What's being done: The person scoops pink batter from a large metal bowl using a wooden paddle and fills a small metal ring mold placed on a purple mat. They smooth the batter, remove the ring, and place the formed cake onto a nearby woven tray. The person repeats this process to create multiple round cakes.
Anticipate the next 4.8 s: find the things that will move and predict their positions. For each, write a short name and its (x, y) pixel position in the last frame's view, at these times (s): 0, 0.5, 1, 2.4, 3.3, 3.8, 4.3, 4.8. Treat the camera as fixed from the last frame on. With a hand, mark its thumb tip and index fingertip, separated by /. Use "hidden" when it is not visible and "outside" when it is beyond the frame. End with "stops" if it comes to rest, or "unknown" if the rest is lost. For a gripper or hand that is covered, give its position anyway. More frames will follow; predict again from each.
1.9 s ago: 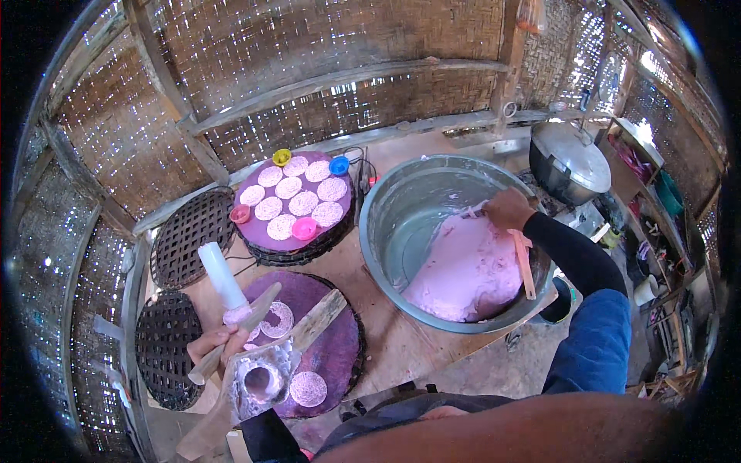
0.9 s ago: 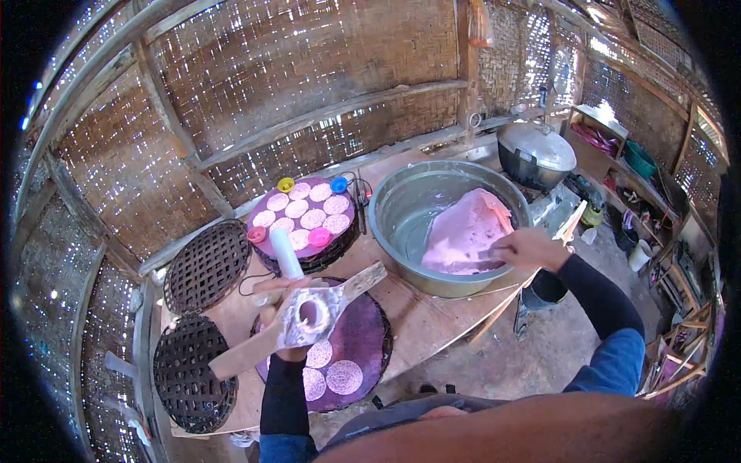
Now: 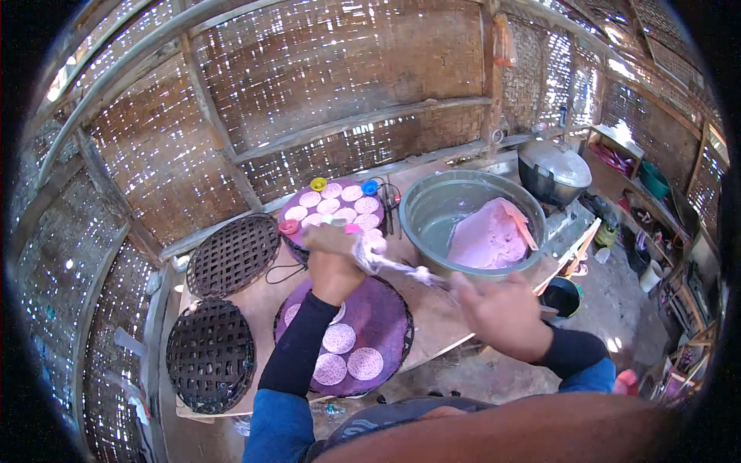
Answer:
wooden dough press body with brass barrel: (366, 250) (357, 244) (264, 267) (324, 335) (321, 282) (324, 291) (319, 295) (337, 289)
white plunger with pale wooden handle: (344, 227) (319, 235) (349, 292) (321, 305) (328, 263) (331, 274) (326, 280) (347, 268)
narrow brown wooden paddle: (433, 280) (414, 287) hidden (489, 258) stops
left hand: (374, 253)/(363, 238) (360, 244)/(342, 234) (289, 274)/(288, 249) (341, 339)/(330, 323) (262, 249)/(276, 242) (269, 261)/(272, 261) (265, 271)/(268, 271) (239, 252)/(271, 233)
right hand: (464, 301)/(458, 280) (430, 308)/(431, 292) (452, 257)/(447, 253) (335, 347)/(325, 283) (353, 256)/(355, 286) (353, 272)/(361, 295) (345, 275)/(362, 301) (362, 270)/(366, 293)

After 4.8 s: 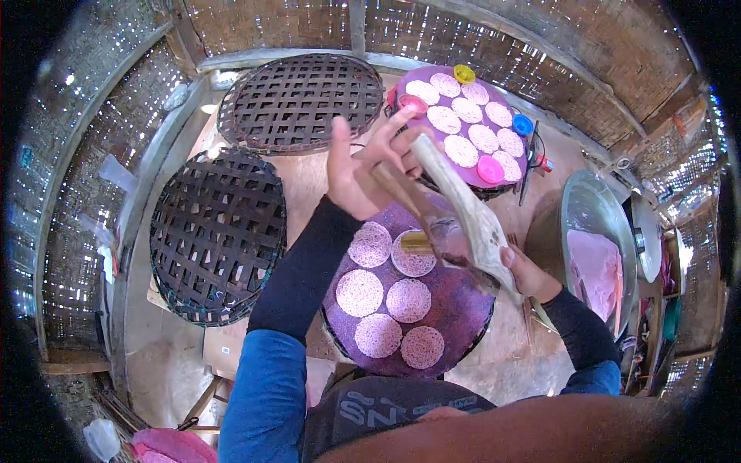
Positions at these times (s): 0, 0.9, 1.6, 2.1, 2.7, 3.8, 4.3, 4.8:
wooden dough press body with brass barrel: (446, 240) (259, 261) (252, 256) (247, 254) (242, 256) (236, 257) (254, 293) (235, 335)
white plunger with pale wooden handle: (475, 222) (245, 219) (237, 221) (234, 221) (227, 224) (222, 223) (249, 259) (229, 304)
small ring mold: (413, 252) (413, 250) (413, 251) (413, 253) (412, 252) (467, 272) (460, 322) (381, 348)
left hand: (344, 120)/(415, 118) (283, 258)/(264, 237) (272, 252)/(259, 243) (271, 252)/(262, 243) (268, 251)/(260, 246) (263, 262)/(257, 253) (280, 308)/(266, 285) (261, 336)/(240, 312)
right hand: (501, 248)/(473, 263) (433, 240)/(432, 230) (426, 238)/(418, 228) (420, 250)/(419, 213) (408, 267)/(418, 215) (460, 291)/(466, 232) (459, 325)/(478, 281) (483, 252)/(477, 246)

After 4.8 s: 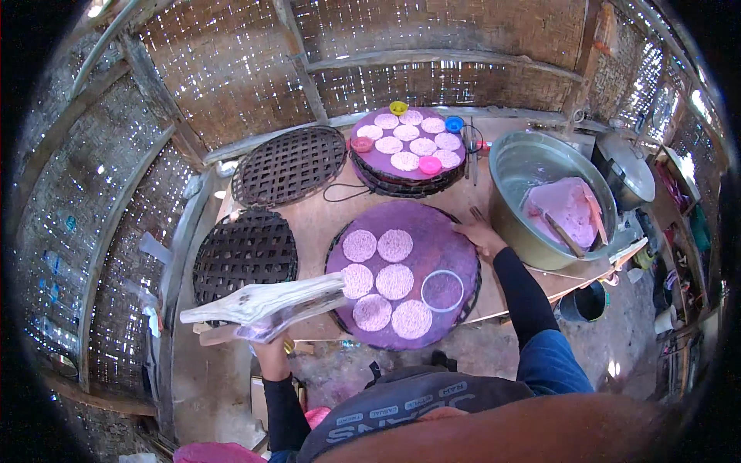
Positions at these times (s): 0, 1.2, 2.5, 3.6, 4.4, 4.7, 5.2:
wooden dough press body with brass barrel: (266, 328) (366, 291) (377, 313) (371, 312) (366, 293) (286, 306) (273, 317)
white plunger with pale wooden handle: (259, 302) (397, 269) (393, 296) (383, 295) (384, 275) (286, 280) (272, 295)
small ring mold: (442, 291) (442, 291) (442, 291) (442, 291) (442, 291) (442, 291) (395, 314)
left hand: (286, 325)/(269, 310) (384, 309)/(377, 272) (307, 267)/(318, 273) (305, 270)/(313, 280) (384, 309)/(380, 268) (312, 298)/(305, 286) (292, 306)/(289, 302)
right hand: (455, 231)/(452, 230) (429, 320)/(417, 302) (424, 292)/(429, 317) (412, 295)/(448, 313) (411, 279)/(425, 293) (399, 312)/(384, 294) (398, 324)/(388, 284)

